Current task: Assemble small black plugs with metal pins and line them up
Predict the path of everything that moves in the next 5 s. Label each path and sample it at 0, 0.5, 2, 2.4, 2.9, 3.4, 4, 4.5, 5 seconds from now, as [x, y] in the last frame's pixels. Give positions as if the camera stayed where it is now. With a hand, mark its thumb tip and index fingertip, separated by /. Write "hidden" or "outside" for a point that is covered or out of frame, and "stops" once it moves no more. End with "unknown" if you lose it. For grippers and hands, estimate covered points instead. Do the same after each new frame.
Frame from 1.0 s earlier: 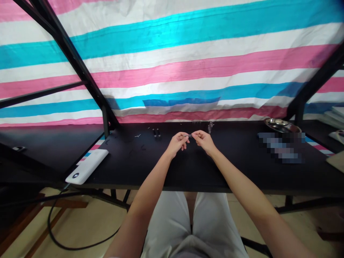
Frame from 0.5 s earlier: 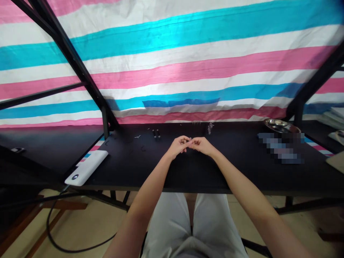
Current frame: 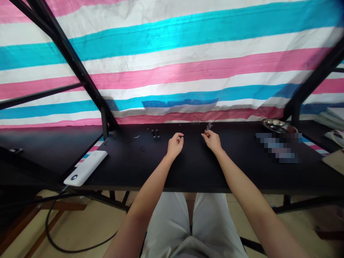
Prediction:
small black plug: [157, 133] [157, 133] [157, 133] [157, 133] [157, 133] [166, 133] [177, 133] [187, 135] [187, 136]
small silvery pin piece: [182, 135] [184, 138] [208, 134] [208, 134] [208, 133] [208, 133] [208, 133] hidden hidden
left hand: [183, 138]/[184, 137] [184, 141]/[186, 139] [185, 142]/[186, 138] [184, 142]/[186, 138] [172, 138]/[169, 131] [161, 137]/[153, 127] [174, 133]/[173, 133] [185, 136]/[183, 136] [186, 137]/[185, 137]
right hand: [202, 134]/[204, 137] [203, 134]/[204, 135] [208, 137]/[209, 137] [206, 136]/[208, 136] [207, 139]/[210, 139] [194, 142]/[198, 146] [191, 139]/[190, 136] [192, 135]/[192, 136] [192, 135]/[192, 137]

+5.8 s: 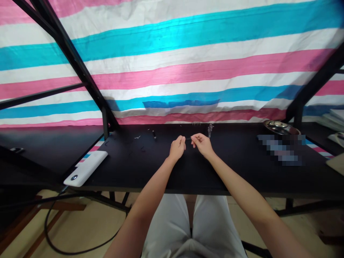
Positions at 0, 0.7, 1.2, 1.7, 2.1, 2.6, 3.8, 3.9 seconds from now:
small black plug: [188, 139] [187, 138] [188, 139] [188, 138] [188, 137] [190, 142] [204, 135] [204, 135]
small silvery pin piece: hidden hidden hidden [194, 137] [186, 136] hidden hidden hidden
left hand: [185, 137]/[185, 145] [184, 134]/[182, 145] [186, 135]/[186, 142] [186, 136]/[185, 141] [190, 140]/[188, 140] [191, 140]/[189, 142] [188, 144]/[189, 146] [188, 144]/[190, 146]
right hand: [192, 137]/[192, 139] [193, 137]/[192, 138] [191, 138]/[191, 139] [199, 134]/[198, 135] [192, 139]/[189, 137] [188, 146]/[189, 147] [203, 138]/[204, 139] [203, 138]/[204, 139]

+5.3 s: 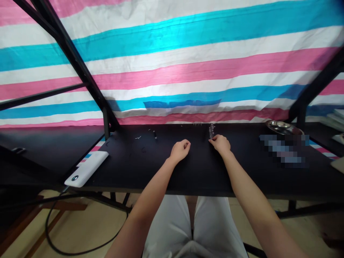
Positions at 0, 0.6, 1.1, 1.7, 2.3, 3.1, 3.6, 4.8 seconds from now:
small black plug: [155, 135] hidden hidden [189, 138] [190, 136] [189, 138] stops
left hand: [189, 144]/[190, 146] [170, 124]/[167, 124] [158, 135]/[158, 135] [186, 135]/[188, 139] [188, 135]/[186, 137] [185, 134]/[184, 144] [184, 133]/[182, 142] [190, 142]/[188, 140]
right hand: [210, 140]/[213, 140] [203, 146]/[203, 147] [201, 145]/[201, 147] [193, 141]/[191, 140] [195, 136]/[195, 138] [195, 137]/[195, 141] [195, 139]/[194, 139] [202, 135]/[201, 134]

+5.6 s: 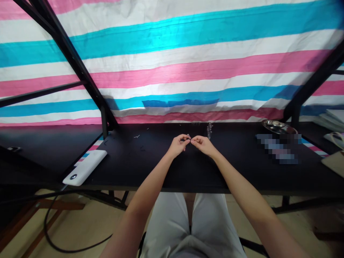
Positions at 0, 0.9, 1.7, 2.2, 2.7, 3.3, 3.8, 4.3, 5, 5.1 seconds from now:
small black plug: [190, 139] [200, 141] [203, 136] stops
small silvery pin piece: [189, 136] hidden hidden [209, 139] stops
left hand: [191, 140]/[190, 139] [191, 144]/[191, 144] [190, 146]/[191, 147] [190, 146]/[191, 147] [188, 144]/[189, 143] [191, 146]/[187, 140] [191, 147]/[187, 140] [194, 148]/[190, 139] [202, 143]/[203, 134] [201, 142]/[202, 136]
right hand: [191, 142]/[192, 143] [198, 141]/[201, 144] [202, 139]/[203, 140] [208, 140]/[209, 142] [209, 144]/[212, 143] [213, 144]/[217, 145] [244, 135]/[247, 137] [232, 134]/[231, 132] [211, 142]/[213, 141] [210, 142]/[212, 141]

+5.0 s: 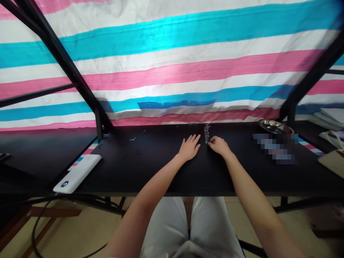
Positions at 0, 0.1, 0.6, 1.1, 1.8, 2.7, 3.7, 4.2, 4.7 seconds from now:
small black plug: [200, 138] [199, 138] [193, 137] [194, 138] [196, 140] [194, 139] [145, 134] [149, 134] [150, 135]
left hand: [199, 145]/[200, 136] [198, 144]/[199, 138] [190, 139]/[190, 138] [191, 138]/[191, 137] [194, 141]/[194, 139] [197, 141]/[194, 139] [149, 139]/[147, 139] [152, 139]/[150, 140] [161, 145]/[158, 145]
right hand: [209, 143]/[210, 143] [207, 143]/[210, 143] [204, 143]/[207, 144] [201, 144]/[203, 145] [200, 143]/[202, 144] [197, 141]/[197, 140] [199, 141]/[196, 137] [212, 135]/[211, 131] [206, 141]/[209, 141]

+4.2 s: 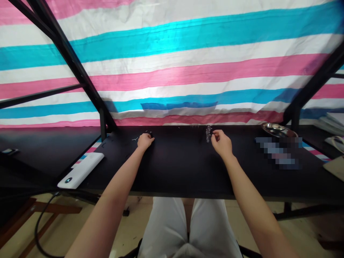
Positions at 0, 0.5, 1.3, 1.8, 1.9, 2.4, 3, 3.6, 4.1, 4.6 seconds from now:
small black plug: hidden hidden [201, 135] [181, 136] [181, 136] [188, 141] [189, 146] [189, 146] [188, 146] [155, 136]
small silvery pin piece: [208, 140] [208, 140] [208, 140] [207, 140] [208, 140] [193, 143] hidden hidden hidden hidden
left hand: [154, 139]/[152, 140] [163, 146]/[160, 146] [199, 142]/[201, 137] [181, 138]/[179, 137] [180, 139]/[177, 138] [184, 143]/[182, 142] [187, 148]/[186, 145] [188, 148]/[187, 146] [190, 149]/[188, 149] [159, 138]/[157, 139]
right hand: [213, 137]/[212, 133] [207, 143]/[210, 143] [207, 141]/[209, 142] [207, 142]/[209, 143] [207, 143]/[208, 144] [198, 145]/[198, 146] [195, 147]/[195, 149] [194, 147]/[193, 148] [190, 149]/[189, 148] [188, 153]/[184, 150]

